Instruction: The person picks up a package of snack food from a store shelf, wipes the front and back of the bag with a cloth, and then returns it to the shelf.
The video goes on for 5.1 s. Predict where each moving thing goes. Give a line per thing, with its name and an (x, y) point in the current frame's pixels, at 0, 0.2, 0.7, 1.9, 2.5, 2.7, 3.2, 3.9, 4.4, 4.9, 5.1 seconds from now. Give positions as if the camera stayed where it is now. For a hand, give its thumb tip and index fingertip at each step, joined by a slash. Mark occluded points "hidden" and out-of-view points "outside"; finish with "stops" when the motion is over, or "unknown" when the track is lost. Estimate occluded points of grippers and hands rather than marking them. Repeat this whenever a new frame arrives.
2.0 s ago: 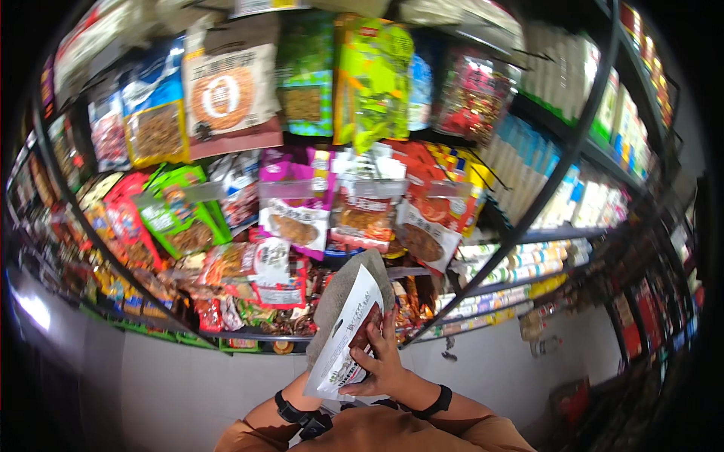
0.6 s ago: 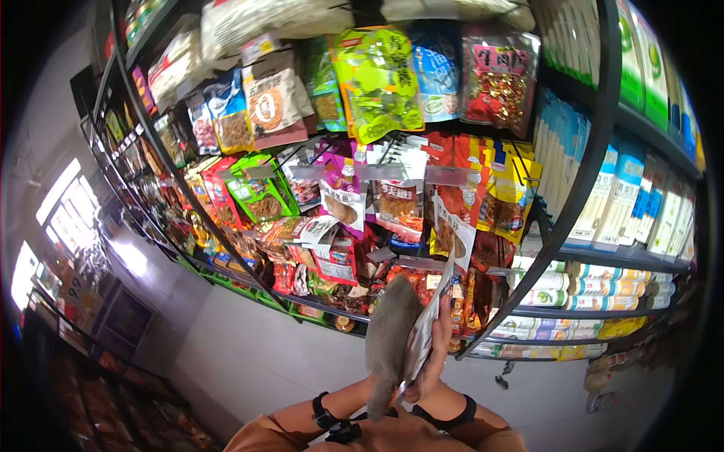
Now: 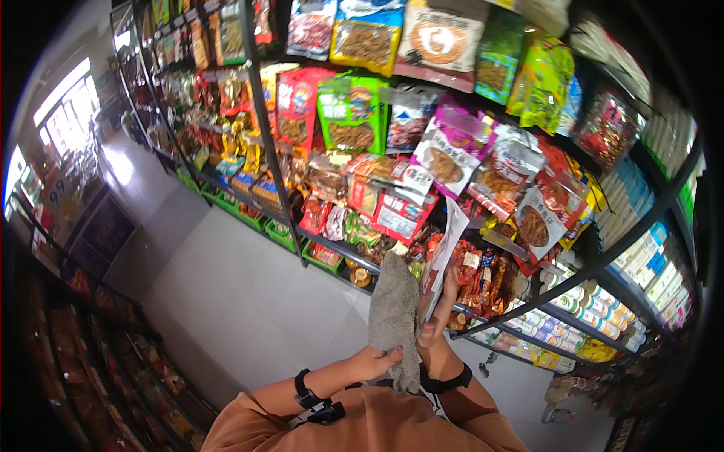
gray cleaning cloth: (394, 316) (356, 311) (317, 271) (354, 198) (369, 302) (381, 270) (353, 338) (297, 284) (298, 252) (364, 230) (369, 232)
white and red fish snack bag: (442, 262) (388, 256) (361, 216) (378, 211) (369, 231) (368, 357) (373, 417) (291, 315) (333, 269) (418, 224) (397, 214)
left hand: (400, 352)/(406, 345) (365, 351)/(373, 322) (342, 274)/(332, 242) (334, 241)/(369, 215) (342, 333)/(373, 278) (364, 306)/(383, 282) (352, 383)/(358, 357) (295, 327)/(308, 304) (297, 295)/(299, 259) (368, 274)/(376, 248) (374, 245)/(384, 246)
right hand: (430, 323)/(450, 263) (375, 321)/(398, 267) (397, 238)/(418, 199) (328, 224)/(358, 200) (372, 322)/(379, 280) (392, 378)/(390, 336) (418, 433)/(397, 395) (338, 367)/(331, 320) (314, 310)/(338, 292) (405, 267)/(413, 247) (407, 251)/(412, 221)

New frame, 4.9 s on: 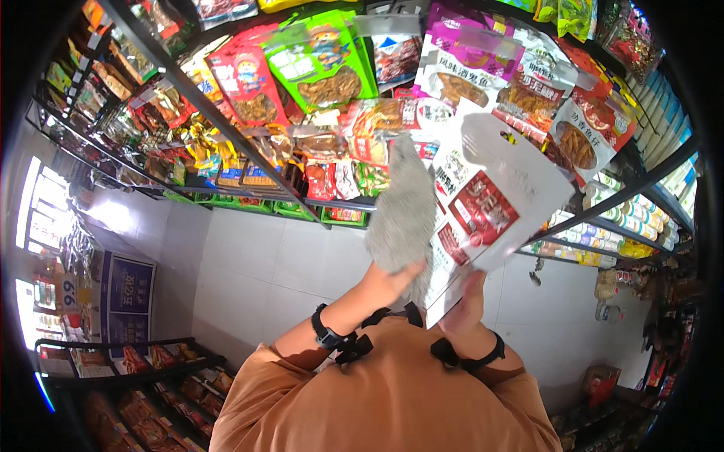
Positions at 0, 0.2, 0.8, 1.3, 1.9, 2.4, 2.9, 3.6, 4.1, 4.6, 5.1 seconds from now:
gray cleaning cloth: (402, 215) (404, 209) (348, 237) (309, 207) (349, 214) (443, 209) (447, 218) (384, 230) (398, 221) (400, 209) (396, 220)
white and red fish snack bag: (481, 209) (438, 186) (388, 166) (402, 108) (411, 106) stops
white and red fish snack bag: (536, 93) (536, 93) (536, 93) (536, 93) (536, 93) (522, 96) (549, 115) (537, 179) (489, 232) (545, 172) (521, 144)
white and red fish snack bag: hidden hidden hidden hidden hidden hidden hidden (493, 165) (458, 194) (517, 161) hidden
left hand: (425, 271)/(423, 233) (418, 228)/(425, 216) (333, 180)/(365, 179) (278, 216)/(292, 207) (333, 208)/(343, 203) (452, 200)/(449, 194) (450, 208)/(451, 200) (362, 217)/(383, 211) (397, 255)/(417, 238) (396, 216)/(400, 205) (392, 225)/(392, 223)
right hand: (479, 271)/(471, 225) (481, 259)/(469, 201) (443, 161)/(458, 135) (456, 101)/(463, 102) (525, 108)/(553, 105) (527, 107)/(547, 104) (559, 125)/(556, 116) (560, 205)/(555, 186) (503, 252)/(496, 229) (557, 199)/(546, 186) (529, 168)/(522, 165)

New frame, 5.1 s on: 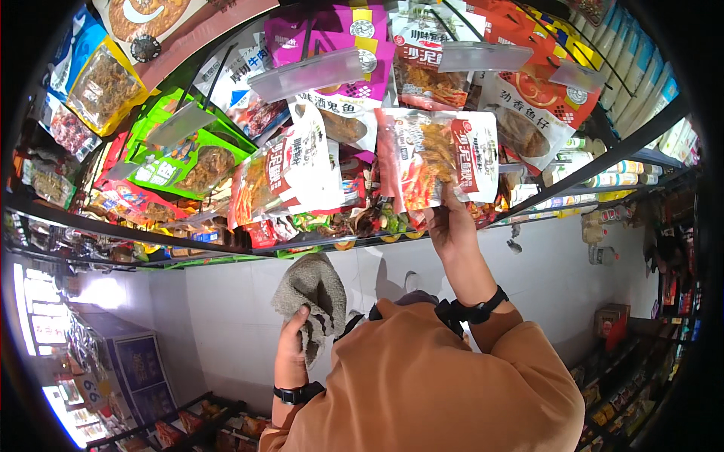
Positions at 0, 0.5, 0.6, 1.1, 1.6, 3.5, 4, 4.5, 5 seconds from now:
gray cleaning cloth: (311, 294) (296, 308) (293, 309) (291, 317) (287, 323) (363, 424) (402, 422) (408, 425) (386, 425)
white and red fish snack bag: (437, 158) (448, 160) (451, 166) (456, 156) (460, 199) (364, 398) (406, 402) (415, 419) (377, 405)
white and red fish snack bag: hidden hidden hidden (410, 162) (439, 157) stops
clear plastic price tag holder: hidden hidden hidden hidden hidden (369, 281) (369, 281) (368, 275) (427, 294)
left hand: (304, 307)/(312, 292) (288, 322)/(294, 308) (285, 322)/(293, 308) (284, 326)/(293, 311) (281, 333)/(290, 319) (373, 417)/(370, 416) (403, 417)/(411, 413) (396, 341)/(393, 341) (395, 341)/(391, 342)
right hand: (454, 184)/(446, 180) (465, 183)/(459, 173) (466, 192)/(463, 181) (469, 191)/(469, 182) (477, 242)/(475, 226) (542, 259)/(544, 262) (404, 291)/(407, 285) (371, 284)/(375, 273) (433, 296)/(432, 291)

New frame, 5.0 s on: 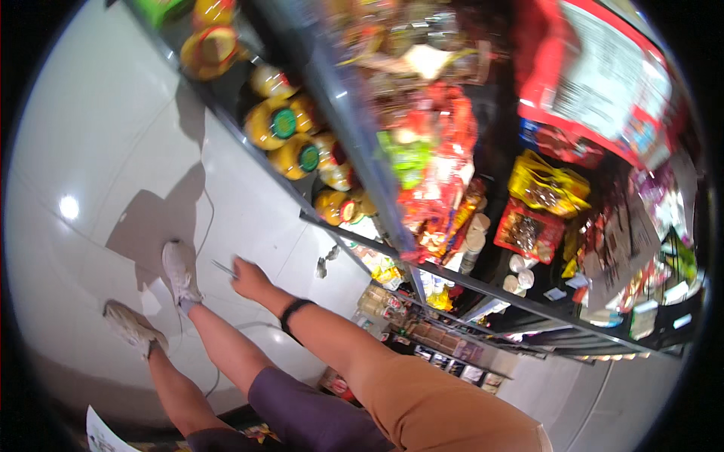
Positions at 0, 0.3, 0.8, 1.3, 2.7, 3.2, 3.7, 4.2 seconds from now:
white and red fish snack bag: (622, 243) (622, 243) (622, 243) (622, 243) (673, 319) hidden hidden hidden
clear plastic price tag holder: (225, 269) (318, 327) (476, 342) (580, 288) hidden hidden hidden (664, 349)
left hand: (123, 308)/(114, 305) (111, 370)/(100, 355) unknown
right hand: (233, 278)/(236, 270) (321, 334)/(327, 329) (479, 342)/(479, 333) (597, 279)/(588, 275) (655, 358)/(654, 328) unknown

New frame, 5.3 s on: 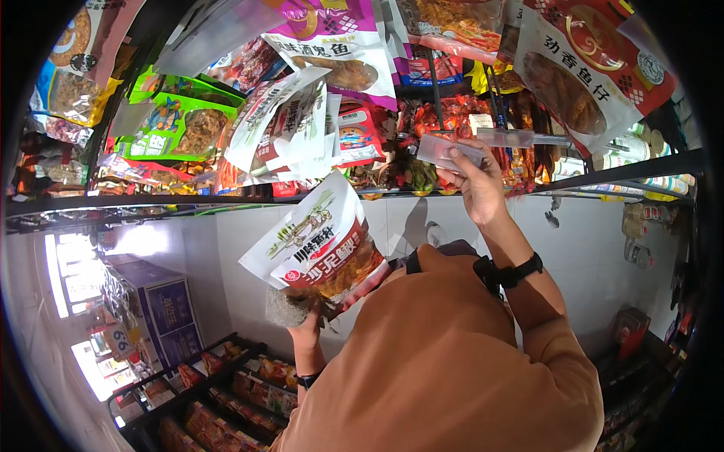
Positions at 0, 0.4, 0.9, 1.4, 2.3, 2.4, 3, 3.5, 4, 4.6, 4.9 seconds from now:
gray cleaning cloth: (290, 307) (299, 304) (302, 299) (283, 294) (256, 288) (257, 288) (282, 292) (280, 298) (276, 299) (278, 292) (274, 290)
white and red fish snack bag: (322, 249) (334, 247) (340, 246) (321, 246) (299, 245) (300, 245) (323, 241) (320, 246) (314, 249) (319, 244) (315, 241)
clear plastic price tag holder: (448, 154) (444, 155) (450, 144) (444, 134) (441, 131) (441, 132) (443, 138) (444, 135) (445, 136) (441, 134) (435, 135)
left hand: (316, 301)/(301, 289) (328, 300)/(311, 286) (331, 297)/(319, 284) (310, 294)/(299, 284) (283, 289)/(274, 280) (285, 289)/(275, 280) (311, 292)/(298, 281) (309, 298)/(295, 284) (303, 300)/(290, 286) (306, 294)/(295, 282) (301, 290)/(290, 279)
right hand: (456, 151)/(457, 142) (453, 150)/(452, 146) (454, 150)/(459, 131) (439, 145)/(444, 134) (456, 136)/(440, 119) (454, 136)/(439, 119) (451, 139)/(443, 129) (447, 137)/(449, 124) (456, 135)/(459, 130) (453, 141)/(451, 127) (455, 150)/(455, 127)

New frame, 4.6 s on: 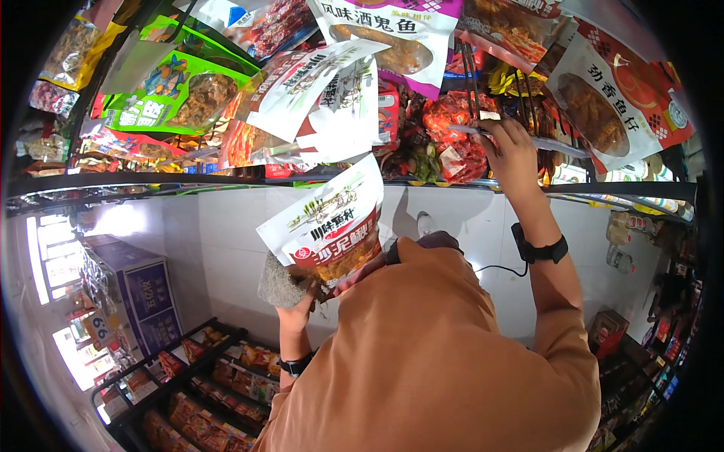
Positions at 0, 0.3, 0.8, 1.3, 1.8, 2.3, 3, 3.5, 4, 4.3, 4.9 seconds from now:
gray cleaning cloth: (282, 284) (278, 281) (253, 263) (239, 234) (227, 264) (390, 348) (460, 339) (322, 376) (201, 345) (177, 348) (315, 335)
white and red fish snack bag: (328, 232) (324, 229) (313, 245) (288, 294) (267, 314) (379, 280) (521, 326) (267, 314) (252, 381) (198, 363) (416, 393)
left hand: (312, 285)/(300, 273) (307, 281)/(295, 269) (285, 273)/(277, 251) (254, 286)/(250, 257) (232, 302)/(258, 275) (397, 369)/(397, 351) (451, 382)/(469, 350) (329, 404)/(312, 392) (228, 378)/(198, 338) (181, 358)/(176, 338) (299, 346)/(284, 313)
right hand: (482, 139)/(484, 125) (488, 148)/(495, 126) (342, 286)/(333, 237) (303, 319)/(294, 298) (296, 340)/(282, 323) (398, 357)/(378, 342) (504, 376)/(495, 317) (313, 383)/(278, 349) (235, 361)/(210, 331) (209, 373)/(174, 353) (442, 411)/(460, 391)

